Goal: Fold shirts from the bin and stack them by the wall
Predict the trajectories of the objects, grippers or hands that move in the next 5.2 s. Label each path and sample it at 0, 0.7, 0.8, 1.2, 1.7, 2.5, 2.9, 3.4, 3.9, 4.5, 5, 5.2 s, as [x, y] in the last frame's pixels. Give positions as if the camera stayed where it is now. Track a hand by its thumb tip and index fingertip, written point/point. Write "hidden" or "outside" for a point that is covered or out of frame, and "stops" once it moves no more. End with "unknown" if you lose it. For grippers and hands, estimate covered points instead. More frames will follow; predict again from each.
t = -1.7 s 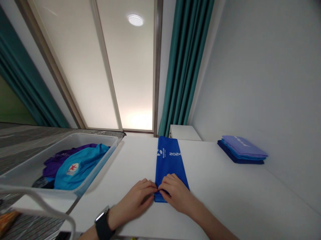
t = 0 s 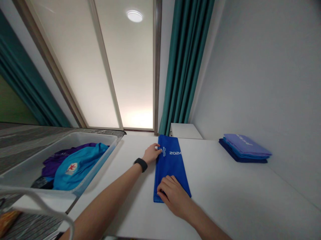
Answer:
left hand: [162, 151]/[160, 148] [156, 149]/[158, 147] [154, 149]/[157, 148] [159, 167]/[164, 157] [151, 155]/[154, 149] [160, 151]/[162, 144] [158, 167]/[161, 154] [156, 181]/[163, 177] [158, 204]/[161, 199] [157, 204]/[161, 204] [156, 204]/[161, 205] [157, 199]/[161, 202]
right hand: [159, 192]/[159, 195] [159, 196]/[157, 196] [159, 196]/[156, 195] [161, 194]/[155, 193] [154, 184]/[156, 168] [150, 194]/[153, 173] [153, 196]/[152, 178] [176, 177]/[174, 179] [179, 191]/[177, 193] [181, 206]/[178, 205] [181, 202]/[179, 205] [182, 202]/[179, 205]

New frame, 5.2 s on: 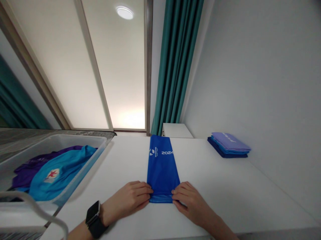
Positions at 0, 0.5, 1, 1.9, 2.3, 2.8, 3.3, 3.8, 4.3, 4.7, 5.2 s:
royal blue printed shirt: [162, 167] [163, 166] [162, 166] [162, 178] [162, 169] [160, 162] [161, 176] stops
left hand: [149, 200]/[154, 202] [150, 190]/[152, 191] [151, 200]/[157, 190] [153, 221]/[157, 222] [151, 184]/[153, 183] [152, 160]/[152, 160] [152, 177]/[153, 176] [150, 169]/[151, 167] [144, 160]/[144, 164] [149, 168]/[150, 169] [148, 166]/[148, 171]
right hand: [174, 200]/[171, 203] [173, 202]/[171, 200] [174, 193]/[169, 193] [179, 218]/[173, 219] [174, 179]/[169, 181] [166, 158]/[162, 159] [165, 175]/[163, 174] [165, 166]/[162, 166] [166, 166]/[163, 167] [165, 165]/[163, 166] [168, 165]/[166, 167]

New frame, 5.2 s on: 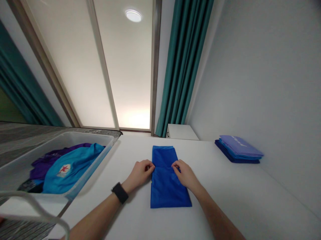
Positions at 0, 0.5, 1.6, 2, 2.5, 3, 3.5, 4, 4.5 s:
left hand: [154, 166]/[154, 172] [165, 196]/[174, 179] [156, 173]/[162, 163] [160, 177]/[166, 168] [159, 175]/[164, 169] [171, 171]/[176, 170] [187, 175]/[185, 177] [186, 174]/[185, 175] [164, 163]/[168, 163]
right hand: [174, 167]/[171, 168] [174, 168]/[171, 169] [183, 163]/[178, 163] [181, 165]/[178, 165] [179, 168]/[180, 173] [188, 172]/[188, 182] [185, 184]/[189, 195] [187, 189]/[189, 198] [187, 186]/[180, 179]

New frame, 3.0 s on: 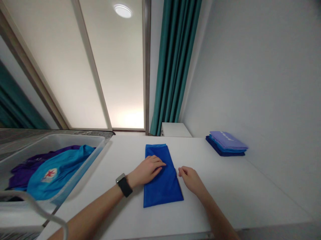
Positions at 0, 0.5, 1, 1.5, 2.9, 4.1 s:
royal blue printed shirt: [160, 174] [161, 174] [161, 174] [160, 174] [161, 164] [161, 164]
left hand: [163, 168]/[168, 167] [178, 171]/[177, 173] [178, 170]/[177, 172] [156, 161]/[160, 160] [156, 180]/[158, 160] [141, 159]/[143, 152]
right hand: [180, 168]/[180, 178] [178, 180]/[181, 190] [179, 184]/[181, 193] [179, 181]/[172, 175] [162, 170]/[161, 160] [173, 162]/[174, 155]

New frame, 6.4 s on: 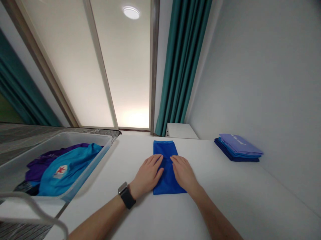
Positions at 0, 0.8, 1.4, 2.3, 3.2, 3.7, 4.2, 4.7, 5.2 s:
royal blue printed shirt: [168, 166] [167, 167] [167, 168] [167, 167] [168, 167] [170, 175] [172, 174] [170, 178] [169, 185]
left hand: [163, 169]/[165, 158] [165, 182]/[165, 166] [163, 198]/[163, 196] [167, 197]/[164, 197] [165, 207]/[171, 182] [154, 205]/[163, 174] [159, 185]/[153, 192] [157, 186]/[151, 195] [157, 164]/[156, 168]
right hand: [175, 163]/[169, 158] [166, 173]/[167, 161] [174, 198]/[173, 195] [178, 193]/[175, 196] [177, 191]/[170, 188] [178, 199]/[174, 196] [176, 162]/[176, 164] [170, 163]/[170, 164] [170, 167]/[169, 169]

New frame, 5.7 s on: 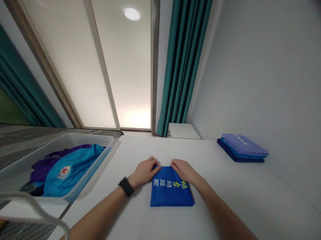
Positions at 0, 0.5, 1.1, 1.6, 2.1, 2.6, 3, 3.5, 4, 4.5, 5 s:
left hand: [161, 167]/[158, 169] [160, 164]/[157, 170] [154, 164]/[156, 168] [158, 166]/[156, 170] [157, 165]/[155, 169] [158, 164]/[156, 170] [158, 166]/[156, 170] [157, 166]/[155, 171] [152, 169]/[154, 171] [153, 168]/[151, 174] [156, 165]/[153, 170]
right hand: [171, 165]/[171, 169] [171, 165]/[172, 168] [171, 164]/[171, 167] [170, 164]/[171, 167] [173, 161]/[175, 166] [176, 161]/[177, 167] [173, 163]/[175, 168] [173, 161]/[176, 167] [176, 163]/[177, 169] [176, 163]/[177, 168] [176, 160]/[176, 166]

